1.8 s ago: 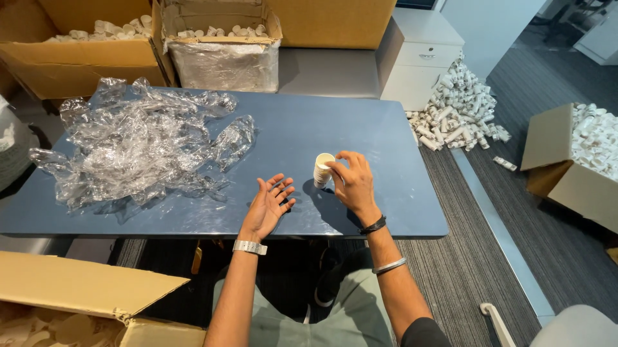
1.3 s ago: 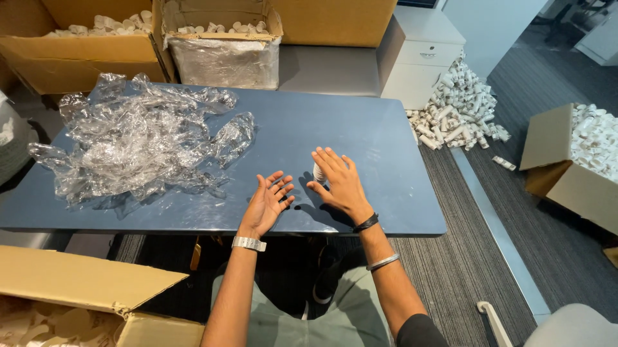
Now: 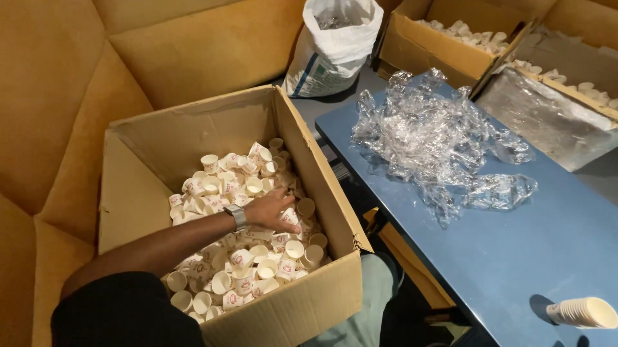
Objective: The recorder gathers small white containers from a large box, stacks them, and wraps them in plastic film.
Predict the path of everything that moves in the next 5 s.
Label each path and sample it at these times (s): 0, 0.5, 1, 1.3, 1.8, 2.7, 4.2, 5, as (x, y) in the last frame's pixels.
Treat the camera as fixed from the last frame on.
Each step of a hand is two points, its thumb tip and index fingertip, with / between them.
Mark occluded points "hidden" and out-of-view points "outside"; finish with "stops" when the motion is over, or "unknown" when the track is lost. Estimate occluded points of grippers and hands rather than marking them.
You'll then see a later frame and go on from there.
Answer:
few nested white paper cups: (289, 217) (285, 218) (291, 172) (438, 218) (555, 241) (552, 294) (552, 288) (555, 287)
left hand: (295, 233)/(289, 206) (290, 231)/(286, 214) (305, 158)/(303, 172) (472, 196)/(458, 215) (579, 223)/(568, 236) (543, 257)/(559, 283) (563, 290)/(567, 282) (550, 264)/(560, 273)

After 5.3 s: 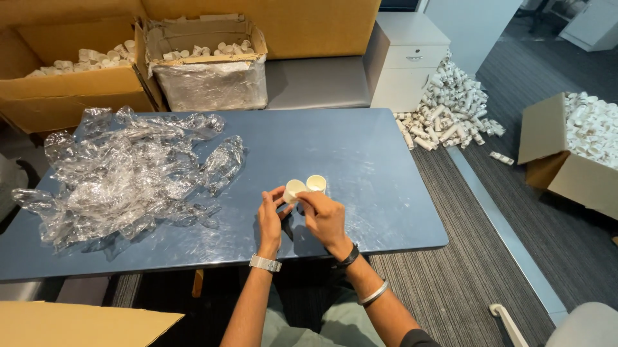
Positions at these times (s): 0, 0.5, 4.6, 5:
few nested white paper cups: (294, 191) (315, 179) hidden hidden
bunch of white printed paper cups: hidden hidden outside (95, 156)
left hand: (263, 193)/(283, 188) (263, 193)/(284, 190) outside (85, 139)/(107, 105)
right hand: (303, 199)/(299, 194) (322, 184)/(320, 180) (350, 199)/(350, 194) (341, 207)/(353, 193)

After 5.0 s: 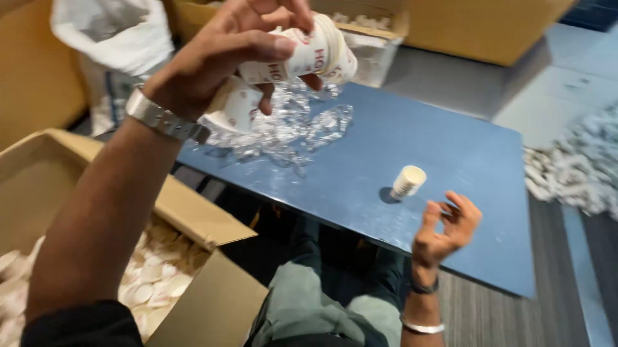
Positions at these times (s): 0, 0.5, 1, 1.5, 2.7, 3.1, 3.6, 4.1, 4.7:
bunch of white printed paper cups: (280, 67) (408, 183) (350, 200) (344, 193) (353, 196) (355, 197) (348, 206) (351, 203) (359, 201)
white printed paper cup: hidden (441, 169) (453, 183) (425, 164) hidden hidden hidden hidden hidden
short stack of printed paper cups: hidden hidden hidden hidden (368, 180) (375, 179) (406, 164) (412, 160) (441, 198)
left hand: (285, 49)/(304, 26) (403, 165)/(419, 156) (348, 182)/(358, 173) (340, 174)/(352, 166) (352, 180)/(365, 170) (355, 183)/(368, 173) (355, 181)/(372, 174) (355, 176)/(365, 168) (379, 187)/(377, 180)
right hand: (436, 204)/(454, 196) (429, 182)/(460, 161) (447, 188)/(466, 172) (421, 163)/(424, 153) (375, 190)/(379, 181) (389, 186)/(390, 183) (425, 171)/(423, 167) (427, 167)/(427, 165) (444, 206)/(447, 202)

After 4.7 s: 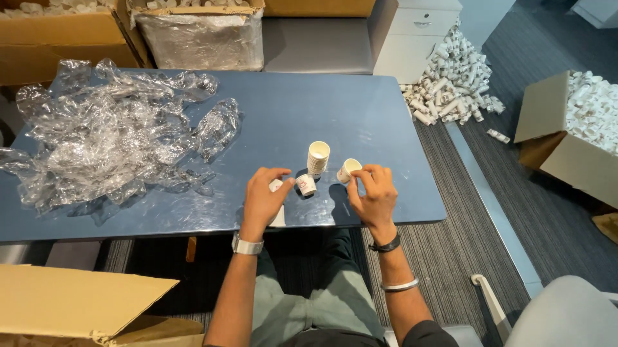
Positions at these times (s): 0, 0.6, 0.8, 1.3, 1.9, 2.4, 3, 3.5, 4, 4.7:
bunch of white printed paper cups: (277, 200) (276, 203) (273, 185) hidden hidden (291, 222) (289, 218) (281, 214) (278, 206) (268, 193)
short stack of printed paper cups: (349, 171) (346, 180) (346, 181) (344, 181) (325, 187) (300, 193) (300, 187) (321, 138) hidden hidden
white printed paper cup: (305, 184) (301, 180) (298, 150) (319, 146) hidden hidden hidden hidden hidden hidden
left hand: (291, 180)/(287, 172) (292, 189)/(287, 185) (288, 161)/(284, 158) (305, 158)/(306, 153) (333, 198)/(321, 171) (311, 200)/(302, 183) (308, 194)/(299, 176) (296, 191)/(287, 171) (270, 175)/(274, 167) (250, 180)/(261, 168)
right hand: (354, 177)/(355, 173) (349, 188)/(351, 182) (349, 189)/(350, 183) (349, 189)/(350, 183) (339, 189)/(338, 187) (334, 145)/(333, 139) (310, 190)/(310, 178) (327, 146)/(326, 142) (311, 174)/(310, 161) (331, 127)/(327, 127)

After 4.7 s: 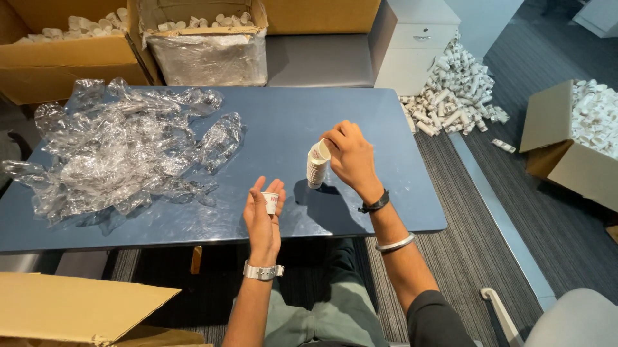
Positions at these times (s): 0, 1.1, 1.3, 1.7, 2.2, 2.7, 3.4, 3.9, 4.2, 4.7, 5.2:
bunch of white printed paper cups: (269, 202) (281, 195) (293, 181) (314, 151) hidden hidden hidden hidden hidden hidden hidden
left hand: (252, 189)/(263, 178) (257, 191)/(282, 188) (265, 185)/(286, 177) (274, 191)/(285, 187) (348, 125)/(337, 115) outside outside outside outside outside outside
right hand: (329, 138)/(325, 138) (294, 204)/(298, 192) (307, 190)/(302, 182) (328, 161)/(321, 159) (320, 170)/(315, 149) (237, 253)/(232, 239) (258, 296)/(254, 289) (263, 294)/(260, 287) (264, 295)/(262, 288) stops

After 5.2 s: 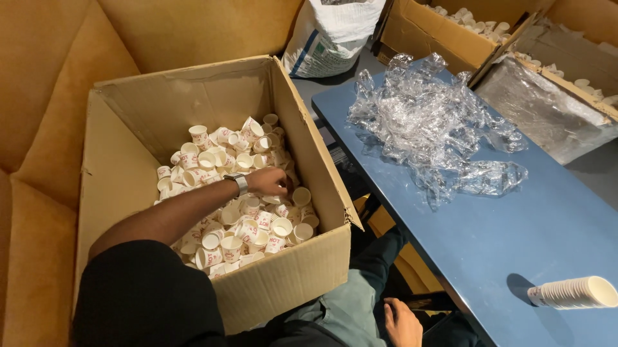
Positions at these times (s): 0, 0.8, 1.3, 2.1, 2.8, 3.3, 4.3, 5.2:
stack of white paper cups: (575, 293) (575, 293) (575, 293) (575, 293) (575, 293) (575, 293) (575, 293) (546, 289)
few nested white paper cups: (284, 183) (329, 150) (485, 300) (492, 289) (501, 270) (530, 265) hidden hidden
left hand: (286, 192)/(289, 190) (319, 144)/(323, 136) (488, 287)/(487, 278) (542, 293)/(503, 290) (536, 267)/(501, 271) (541, 238)/(522, 262) (540, 240)/(515, 256) (528, 269)/(525, 251)
right hand: (386, 305)/(387, 300) (394, 309)/(393, 305) (498, 328)/(544, 319) (539, 331)/(574, 319) (609, 282)/(614, 285) (524, 281)/(542, 280) outside (609, 328)/(583, 287)

